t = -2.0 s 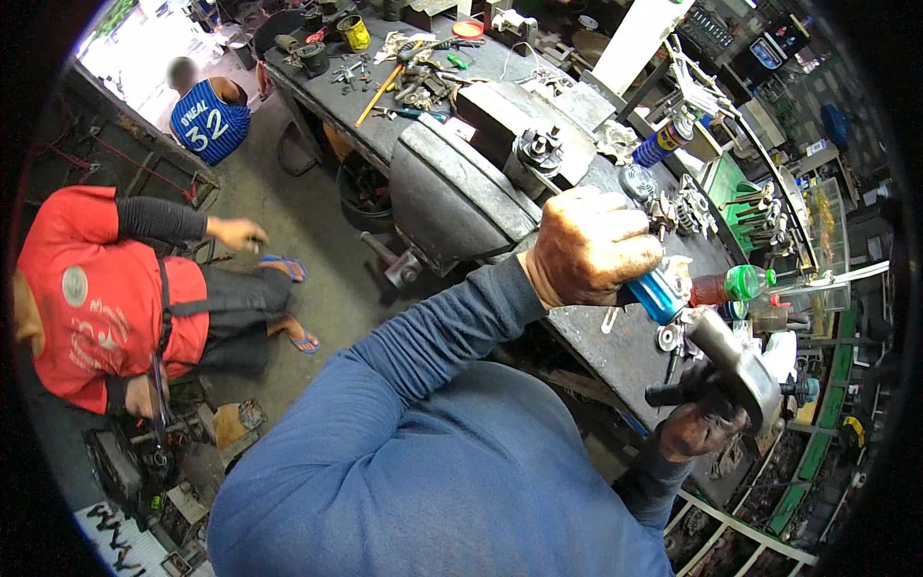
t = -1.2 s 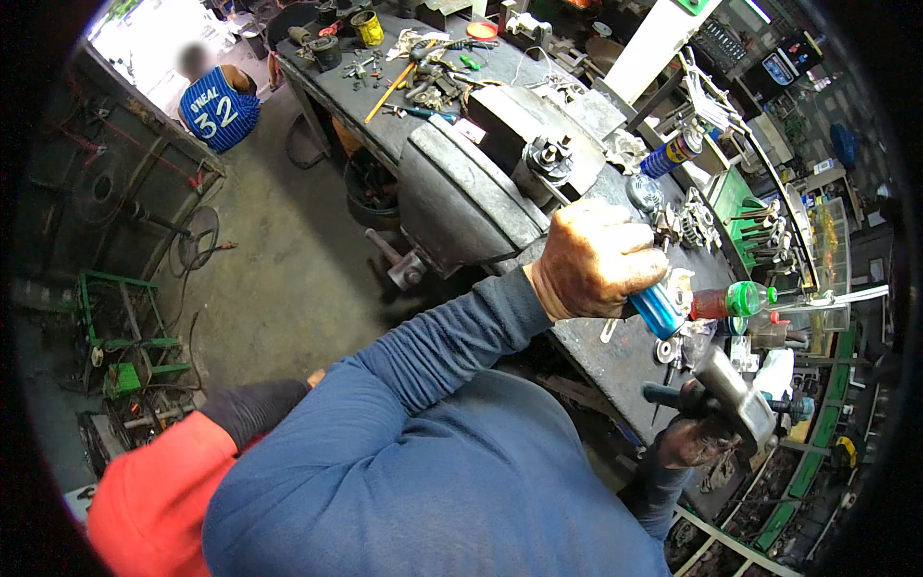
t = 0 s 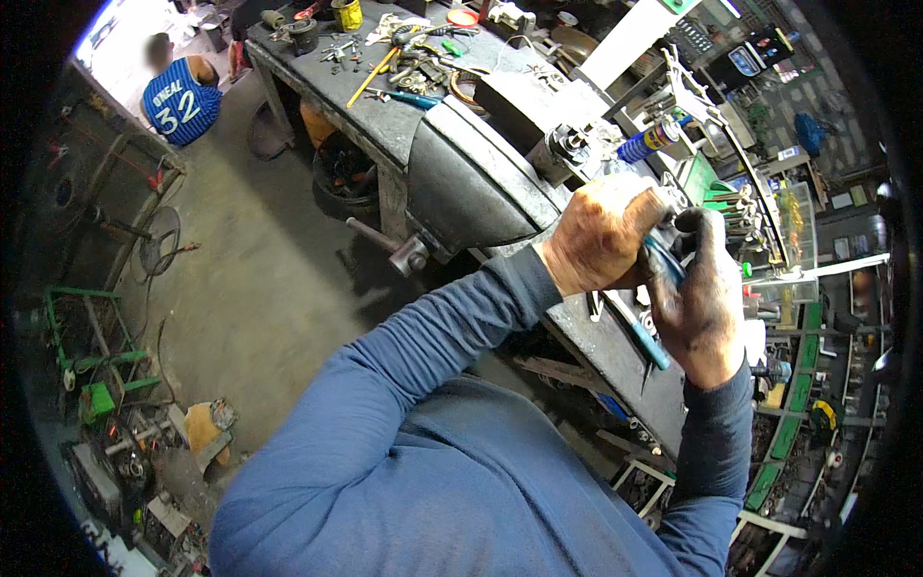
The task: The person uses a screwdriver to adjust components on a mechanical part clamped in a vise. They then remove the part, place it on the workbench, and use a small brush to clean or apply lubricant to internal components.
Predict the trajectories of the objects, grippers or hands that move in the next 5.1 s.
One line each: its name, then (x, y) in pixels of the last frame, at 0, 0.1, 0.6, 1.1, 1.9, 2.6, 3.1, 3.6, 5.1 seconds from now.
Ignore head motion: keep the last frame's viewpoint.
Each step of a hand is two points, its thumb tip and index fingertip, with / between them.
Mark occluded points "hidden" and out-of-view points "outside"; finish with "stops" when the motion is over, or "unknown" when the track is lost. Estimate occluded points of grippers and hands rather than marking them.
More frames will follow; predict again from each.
blue-handled screwdriver: (655, 252) (654, 240) (666, 248) (675, 231) (666, 231) (628, 250) (662, 217) (671, 217) (636, 268)
left hand: (659, 234)/(662, 209) (655, 240)/(658, 207) (666, 232)/(661, 220) (670, 211)/(663, 203) (661, 217)/(655, 207) (627, 254)/(628, 233) (661, 223)/(658, 203) (659, 207)/(656, 199) (642, 255)/(645, 244)
right hand: (652, 256)/(677, 225) (654, 252)/(668, 235) (672, 249)/(677, 237) (681, 233)/(682, 220) (672, 232)/(671, 225) (624, 267)/(644, 265) (671, 239)/(662, 217) (670, 222)/(680, 213) (631, 276)/(655, 261)

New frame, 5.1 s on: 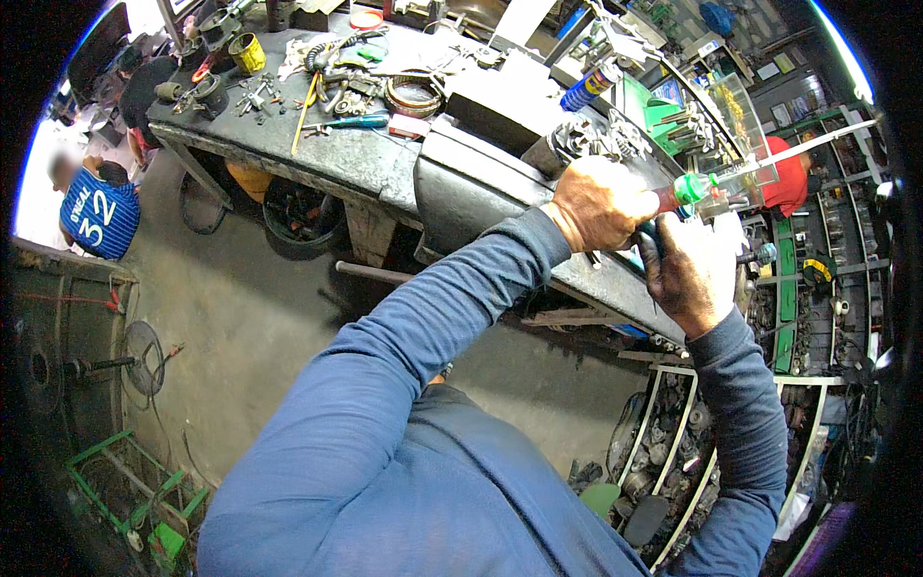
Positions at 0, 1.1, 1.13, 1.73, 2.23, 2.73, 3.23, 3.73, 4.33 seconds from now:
blue-handled screwdriver: (645, 231) (644, 240) (645, 241) (628, 236) (634, 224) (637, 215) (628, 217) (638, 206) (630, 194)
left hand: (645, 217)/(646, 207) (639, 220)/(635, 214) (638, 217)/(634, 213) (624, 223)/(630, 212) (631, 214)/(635, 205) (635, 204)/(640, 196) (629, 200)/(627, 195) (628, 191)/(629, 182) (615, 185)/(622, 170)
right hand: (644, 240)/(659, 221) (647, 245)/(655, 234) (645, 244)/(654, 228) (633, 247)/(640, 229) (636, 232)/(648, 222) (648, 225)/(645, 213) (634, 232)/(644, 219) (645, 215)/(654, 206) (642, 206)/(648, 191)

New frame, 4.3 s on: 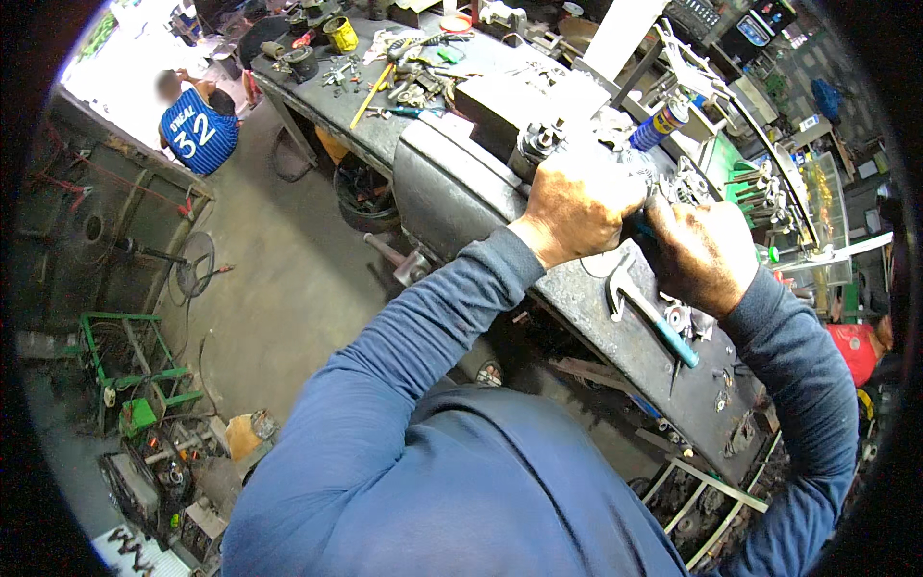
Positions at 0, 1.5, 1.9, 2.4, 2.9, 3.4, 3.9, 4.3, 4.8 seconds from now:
blue-handled screwdriver: (639, 222) (634, 215) (638, 198) (648, 230) (650, 204) (641, 201) (648, 184) (631, 205) (652, 179)
left hand: (627, 210)/(635, 193) (626, 198)/(638, 181) (627, 186)/(630, 178) (634, 206)/(631, 199) (634, 189)/(627, 191) (630, 183)/(626, 183) (632, 174)/(626, 176) (626, 186)/(618, 186) (635, 164)/(629, 166)
right hand: (651, 239)/(659, 221) (648, 231)/(658, 221) (647, 212)/(658, 199) (652, 239)/(662, 222) (669, 217)/(665, 206) (663, 212)/(661, 196) (670, 190)/(657, 175) (656, 215)/(653, 199) (671, 182)/(653, 170)

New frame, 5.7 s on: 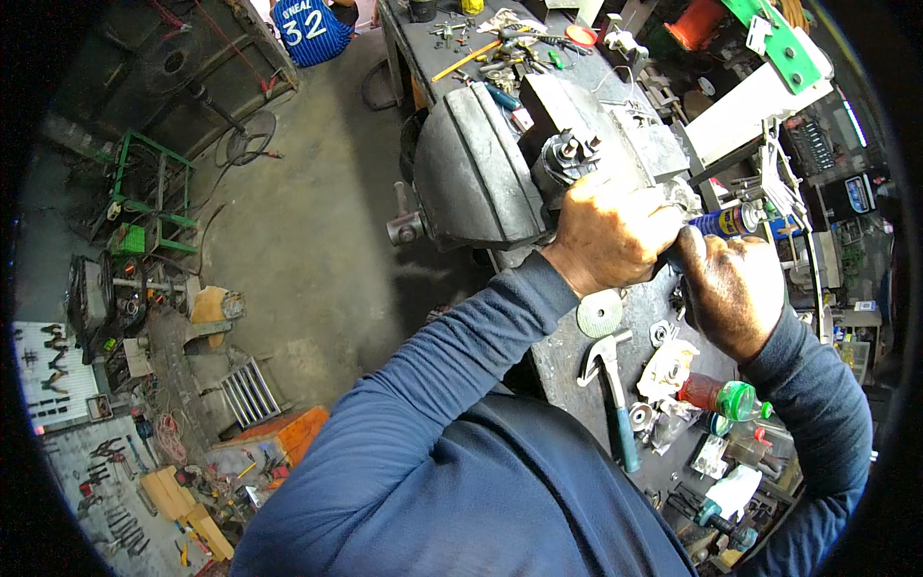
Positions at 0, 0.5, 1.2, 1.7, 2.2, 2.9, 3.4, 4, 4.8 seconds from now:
blue-handled screwdriver: (672, 252) (673, 242) (674, 227) (675, 208) (666, 184) (669, 155) (621, 344) (627, 277) (627, 277)
left hand: (665, 234)/(658, 231) (663, 225)/(658, 223) (657, 213)/(654, 209) (656, 207)/(654, 195) (653, 184)/(654, 173) (650, 213)/(676, 176) (366, 387)/(352, 374) (334, 249)/(336, 245) (387, 203)/(378, 176)
right hand: (699, 271)/(690, 249) (698, 258)/(693, 240) (697, 237)/(690, 217) (697, 216)/(688, 197) (696, 192)/(683, 169) (691, 170)/(690, 161) (601, 367)/(612, 360) (588, 315)/(610, 307) (538, 189)/(600, 173)

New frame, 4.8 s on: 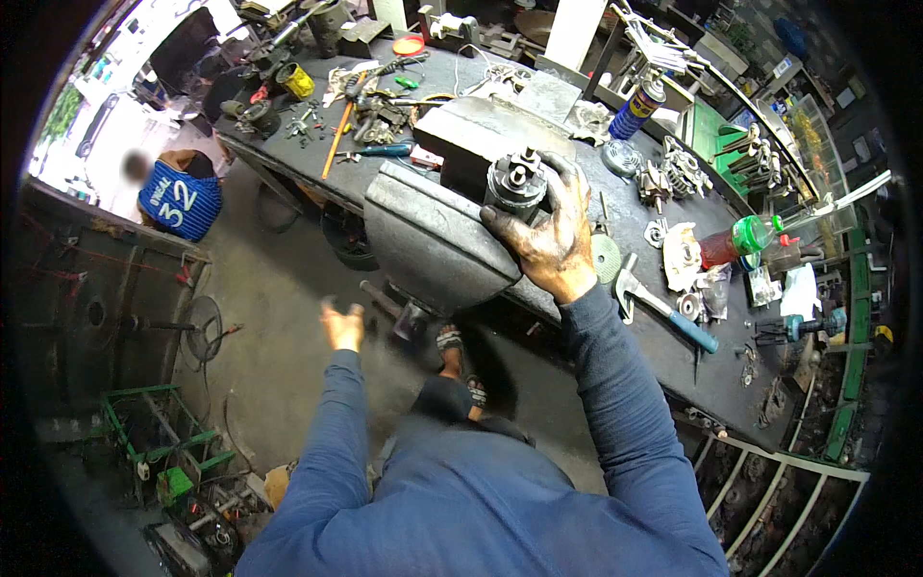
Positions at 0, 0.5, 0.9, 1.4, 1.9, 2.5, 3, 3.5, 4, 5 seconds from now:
cylindrical starter solenoid: (516, 188) (510, 181) (521, 182) (542, 189) (512, 131) (314, 121) (334, 112) (318, 97) stops
steel vise handle: (387, 304) (390, 300) (463, 335) (359, 289) (464, 355) stops
small green lighter: (407, 82) (407, 82) (407, 82) (407, 82) (407, 82) (407, 82) (407, 82) (407, 82) (407, 82) outside
left hand: (362, 309)/(337, 293) (383, 296)/(383, 285) (489, 335)/(491, 337) (326, 294)/(324, 276) (299, 432)/(300, 435) (239, 304)/(241, 301) (230, 293)/(228, 295) (258, 229)/(268, 236) (260, 233)/(262, 235) outside
right hand: (490, 218)/(526, 165) (481, 211)/(518, 160) (498, 210)/(526, 161) (524, 198)/(547, 158) (553, 179)/(601, 119) (317, 141)/(347, 117) (347, 136)/(370, 114) (323, 206)/(342, 205) (324, 187)/(337, 189) outside

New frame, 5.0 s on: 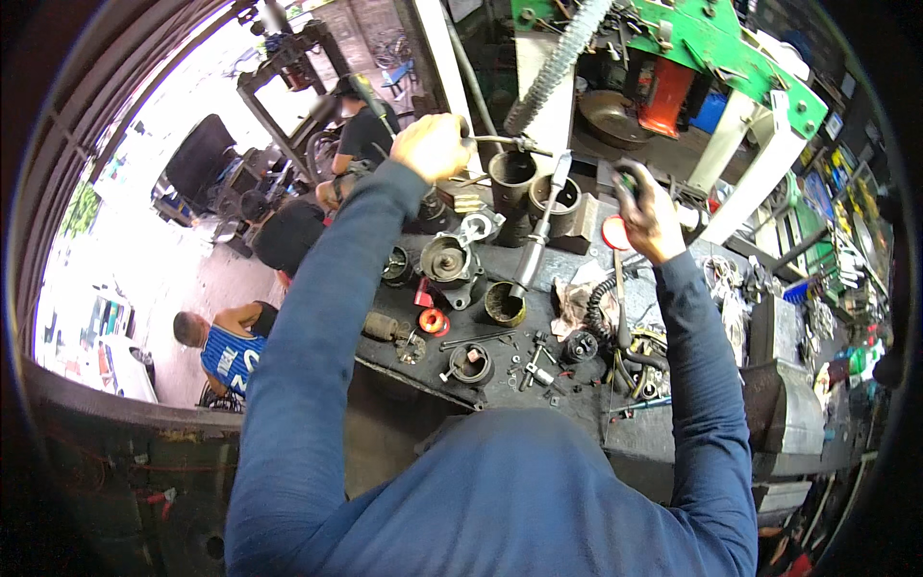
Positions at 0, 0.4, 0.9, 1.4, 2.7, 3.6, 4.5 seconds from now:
small green lighter: (627, 183) (608, 167) (584, 158) (571, 151) (627, 385) (613, 388) (595, 397)
left hand: (463, 145)/(452, 136) (457, 141)/(450, 143) (464, 139)/(456, 143) (463, 138)/(454, 143) (450, 142)/(440, 143) (433, 135)/(418, 138) (349, 381)/(332, 373)
right hand: (618, 185)/(620, 170) (589, 161)/(591, 153) (584, 164)/(582, 149) (567, 157)/(570, 144) (625, 387)/(634, 367) (612, 387)/(620, 370) (602, 408)/(607, 392)

